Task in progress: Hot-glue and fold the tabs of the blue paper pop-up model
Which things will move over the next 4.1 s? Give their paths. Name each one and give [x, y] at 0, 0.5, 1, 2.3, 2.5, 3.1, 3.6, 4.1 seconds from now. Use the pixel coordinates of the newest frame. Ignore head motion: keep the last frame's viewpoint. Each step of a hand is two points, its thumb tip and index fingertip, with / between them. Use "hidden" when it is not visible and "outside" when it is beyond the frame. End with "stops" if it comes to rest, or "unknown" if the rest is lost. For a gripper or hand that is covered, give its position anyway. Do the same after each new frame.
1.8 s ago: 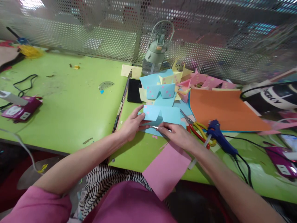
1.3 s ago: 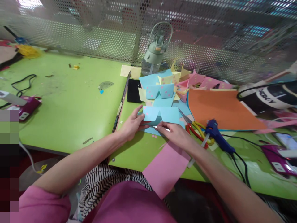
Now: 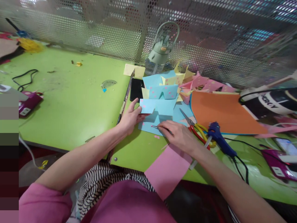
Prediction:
metal tweezers: [160, 128] [162, 127] [160, 125] [162, 118] [161, 118] [161, 120] [162, 121] [174, 120]
left hand: [141, 106]/[137, 98] [142, 107]/[139, 98] [143, 107]/[140, 98] [148, 109]/[149, 106] [155, 115]/[151, 106] [155, 119]/[149, 102] [155, 119]/[147, 102] [155, 117]/[150, 103]
right hand: [159, 126]/[157, 130] [164, 127]/[161, 129] [163, 127]/[159, 126] [165, 118]/[160, 119] [165, 119]/[160, 120] [163, 122]/[158, 121] [163, 123]/[158, 121] [170, 121]/[169, 123]

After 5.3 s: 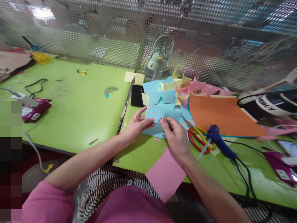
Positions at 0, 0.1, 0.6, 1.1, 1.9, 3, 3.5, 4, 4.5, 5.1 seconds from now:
blue folded paper model: [161, 113] [161, 113] [161, 114] [161, 115] [161, 113] [165, 119] [162, 112] [167, 115] stops
metal tweezers: [169, 123] [170, 123] [170, 123] [169, 124] [167, 127] [191, 122] [188, 120] [195, 118] stops
left hand: [154, 119]/[149, 107] [154, 119]/[151, 109] [153, 120]/[150, 110] [154, 119]/[150, 108] [156, 120]/[151, 109] [153, 121]/[151, 106] [147, 114]/[148, 102] [150, 116]/[145, 106] [155, 118]/[149, 107] [157, 122]/[149, 107]
right hand: [160, 119]/[159, 124] [160, 120]/[160, 122] [159, 121]/[161, 120] [157, 127]/[152, 119] [158, 123]/[159, 126] [182, 116]/[181, 118] [178, 114]/[181, 115] [184, 113]/[188, 116] [181, 114]/[185, 118] [183, 114]/[188, 117]

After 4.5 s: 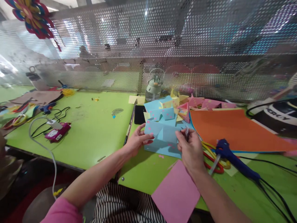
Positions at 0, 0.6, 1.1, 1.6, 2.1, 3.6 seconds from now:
blue folded paper model: [163, 131] [164, 131] [164, 130] [165, 130] [168, 128] [159, 139]
metal tweezers: [187, 133] [188, 133] [187, 132] [189, 131] [194, 130] [188, 154]
left hand: [154, 134]/[149, 124] [156, 138]/[149, 125] [150, 128]/[149, 124] [138, 118]/[136, 120] [149, 134]/[144, 135] [152, 139]/[148, 140]
right hand: [176, 130]/[182, 133] [178, 129]/[184, 132] [176, 129]/[183, 133] [178, 129]/[185, 132] [181, 127]/[187, 131] [198, 151]/[195, 148]

